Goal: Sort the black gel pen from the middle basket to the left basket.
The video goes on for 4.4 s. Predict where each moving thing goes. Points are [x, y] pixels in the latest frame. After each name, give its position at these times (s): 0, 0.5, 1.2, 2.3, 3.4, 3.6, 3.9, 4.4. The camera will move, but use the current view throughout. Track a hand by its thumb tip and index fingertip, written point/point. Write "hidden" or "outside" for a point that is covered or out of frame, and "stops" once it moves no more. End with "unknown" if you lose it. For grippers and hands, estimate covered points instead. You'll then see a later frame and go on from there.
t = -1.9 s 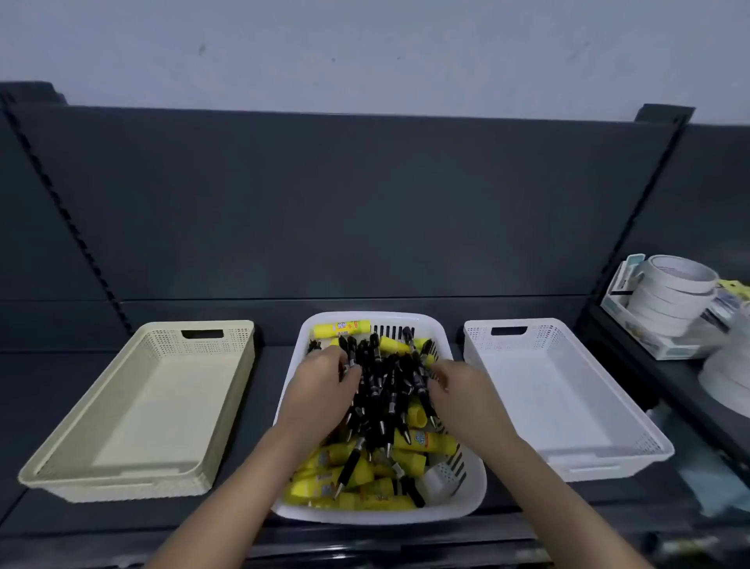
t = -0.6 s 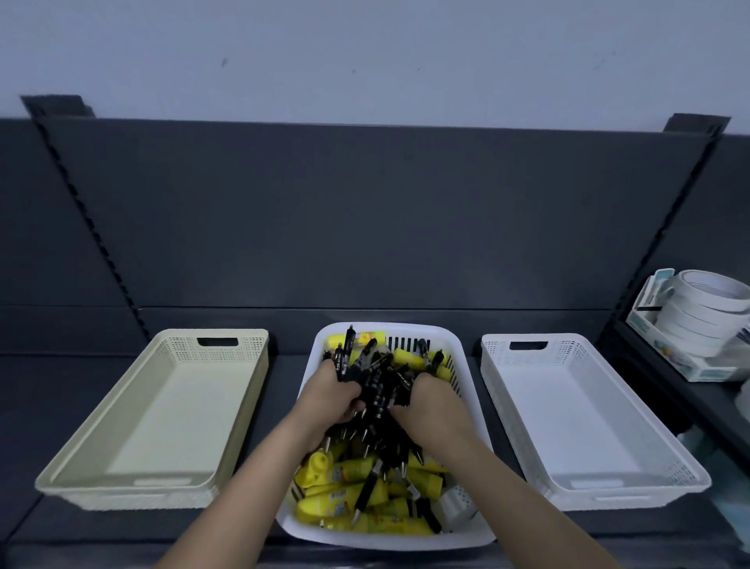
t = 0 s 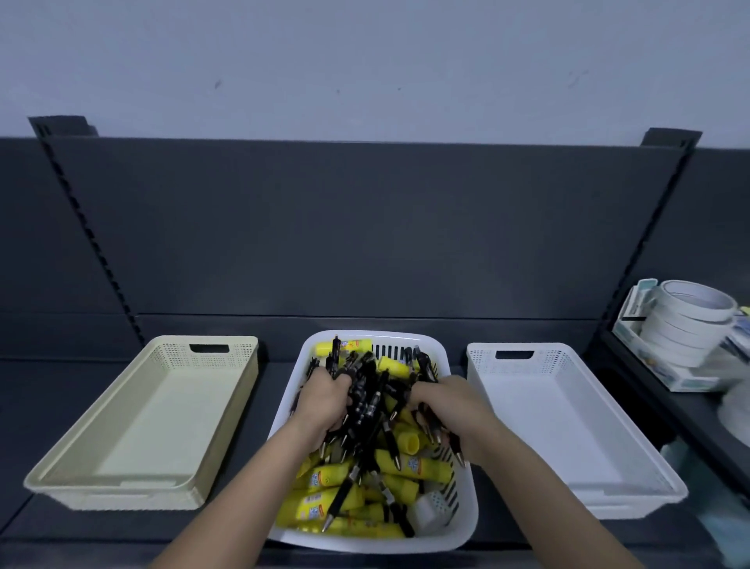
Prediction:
bunch of black gel pens: [342, 370] [307, 352] [161, 389] [141, 429] stops
bunch of black gel pens: [431, 401] [394, 393] [195, 402] [190, 421] stops
bunch of black gel pens: hidden hidden hidden [289, 405] [309, 403] [313, 397] [307, 397] [302, 388]
left hand: [341, 379]/[339, 386] [311, 369]/[303, 382] [146, 406]/[144, 407] [277, 383]/[287, 373] [328, 407]/[316, 394] [346, 406]/[324, 395] [331, 398]/[324, 400] [323, 381]/[321, 373]
right hand: [413, 406]/[424, 405] [372, 394]/[368, 396] [160, 411]/[162, 397] [323, 378]/[311, 383] [389, 393]/[415, 371] [388, 399]/[406, 391] [394, 408]/[409, 395] [419, 389]/[416, 386]

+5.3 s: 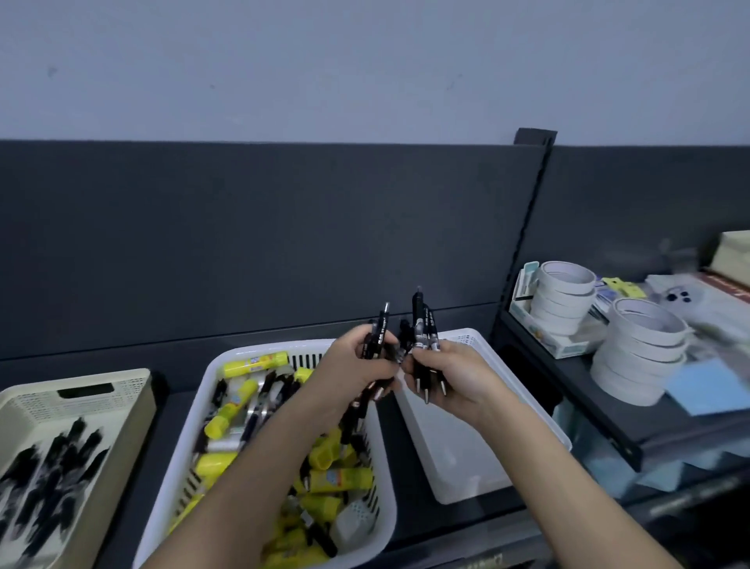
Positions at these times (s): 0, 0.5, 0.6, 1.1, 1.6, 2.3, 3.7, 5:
bunch of black gel pens: [370, 364] [448, 391] [448, 387] [341, 355] [47, 409] outside outside hidden
bunch of black gel pens: [422, 343] [475, 374] [472, 366] [389, 327] [158, 379] [36, 475] [63, 472] hidden
bunch of black gel pens: hidden hidden hidden hidden hidden hidden [282, 395] [190, 396]
bunch of black gel pens: hidden hidden hidden hidden hidden hidden [335, 392] [292, 405]
left hand: [397, 368]/[395, 347] [464, 392]/[465, 371] [463, 369]/[463, 364] [357, 347]/[350, 339] [83, 412]/[84, 381] outside [300, 415]/[282, 409] [224, 394]/[214, 400]
right hand: [411, 355]/[409, 354] [473, 391]/[465, 374] [470, 383]/[462, 365] [390, 350]/[383, 336] [155, 397]/[160, 389] [45, 475]/[37, 461] [353, 373]/[337, 368] [269, 414]/[309, 375]

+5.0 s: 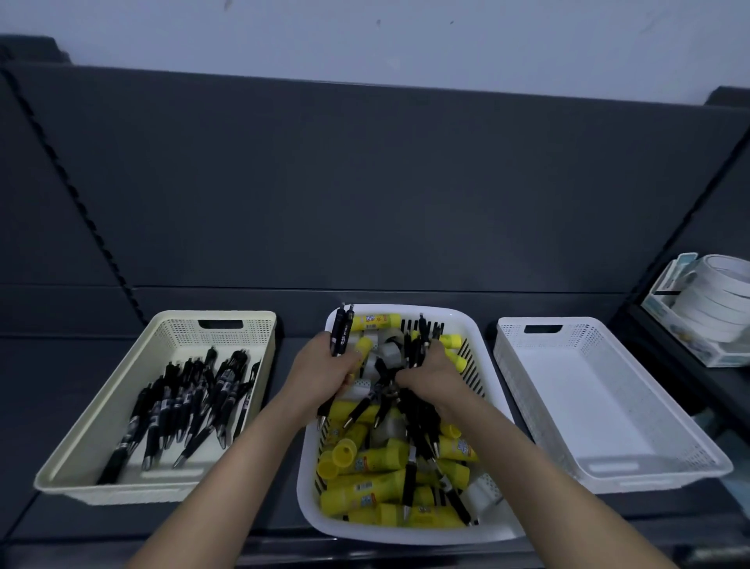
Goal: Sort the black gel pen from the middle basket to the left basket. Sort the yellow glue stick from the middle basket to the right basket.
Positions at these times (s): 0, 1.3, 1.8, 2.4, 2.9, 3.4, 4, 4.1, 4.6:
bunch of black gel pens: [337, 346] [108, 392] [125, 383] [172, 408] [170, 401] hidden hidden hidden hidden
bunch of black gel pens: [416, 370] [209, 377] [214, 360] [218, 392] [218, 392] hidden hidden hidden hidden
bunch of yellow glue sticks: hidden hidden hidden hidden [353, 350] [367, 353] [364, 355] [364, 354] [377, 328]
bunch of yellow glue sticks: hidden hidden hidden hidden [435, 381] [438, 383] [427, 391] [427, 391] [458, 354]
left hand: [359, 349]/[351, 353] [137, 386]/[136, 389] [149, 389]/[144, 389] [195, 360]/[188, 347] [356, 355]/[349, 347] [361, 365]/[360, 347] [361, 364]/[353, 367] [361, 364]/[352, 363] [365, 335]/[360, 330]
right hand: [394, 374]/[427, 342] [214, 348]/[220, 342] [201, 351]/[208, 350] [232, 356]/[242, 334] [437, 353]/[430, 337] [438, 364]/[445, 366] [414, 433]/[415, 378] [416, 432]/[417, 372] [449, 379]/[448, 334]

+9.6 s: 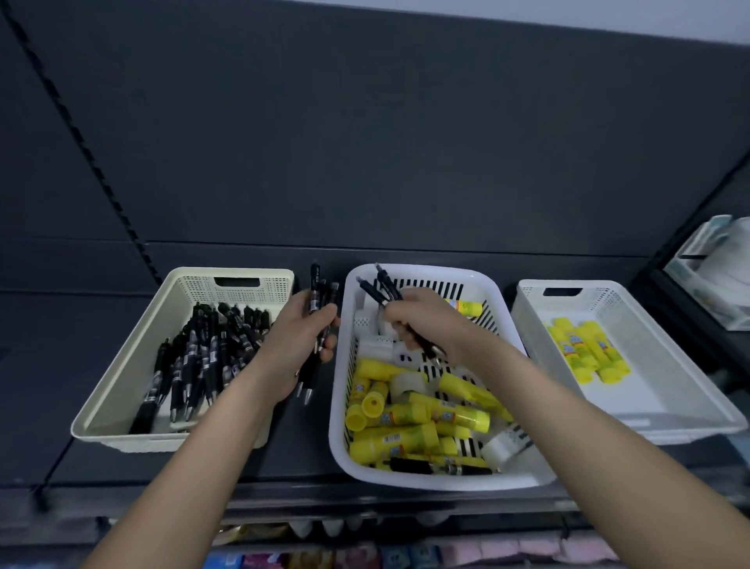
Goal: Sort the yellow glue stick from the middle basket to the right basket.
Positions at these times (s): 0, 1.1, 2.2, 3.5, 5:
bunch of black gel pens: [315, 331] [339, 378] [182, 330] [213, 350] hidden
bunch of black gel pens: [396, 311] [448, 411] [233, 332] [250, 350] hidden
bunch of yellow glue sticks: hidden [381, 395] hidden [382, 386] [411, 340]
bunch of yellow glue sticks: hidden hidden hidden [454, 389] [491, 367]
left hand: [336, 305]/[338, 304] [357, 350]/[356, 341] [201, 325]/[210, 297] [385, 361]/[386, 363] [418, 367]/[412, 353]
right hand: [385, 318]/[398, 319] [442, 423]/[447, 431] [231, 338]/[209, 323] [462, 393]/[468, 396] [470, 367]/[475, 357]

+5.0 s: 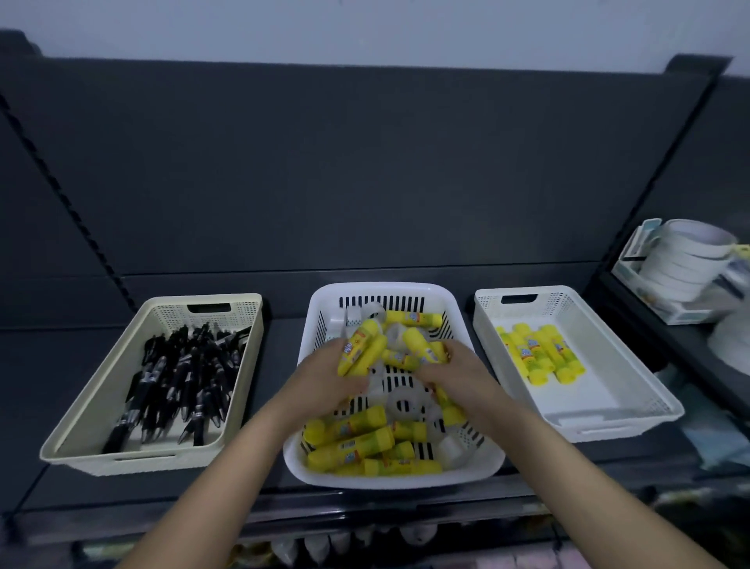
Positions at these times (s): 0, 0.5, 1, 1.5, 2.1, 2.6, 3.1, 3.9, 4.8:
bunch of yellow glue sticks: [361, 350] [477, 320] [537, 326] [523, 345] stops
bunch of yellow glue sticks: [434, 370] [561, 348] [587, 333] [554, 345] stops
bunch of yellow glue sticks: [346, 432] [346, 432] [346, 432] [346, 432] [372, 416] [371, 418] [345, 368] [338, 370] [491, 334]
bunch of yellow glue sticks: [401, 360] [401, 360] [401, 360] [401, 360] [401, 360] [401, 360] [401, 360] [393, 350] [531, 314]
left hand: [367, 374]/[362, 362] [490, 340]/[476, 334] [553, 340]/[548, 340] [529, 326]/[520, 306] [385, 454]/[388, 392] [376, 434]/[373, 408] [359, 354]/[347, 331] [349, 347]/[330, 331] [494, 308]/[474, 293]
right hand: [416, 371]/[419, 362] [535, 347]/[541, 339] [564, 330]/[572, 322] [541, 317]/[541, 291] [429, 364]/[414, 357] [411, 386]/[399, 379] [417, 339]/[417, 332] [416, 352]/[402, 338] [536, 328]/[539, 331]

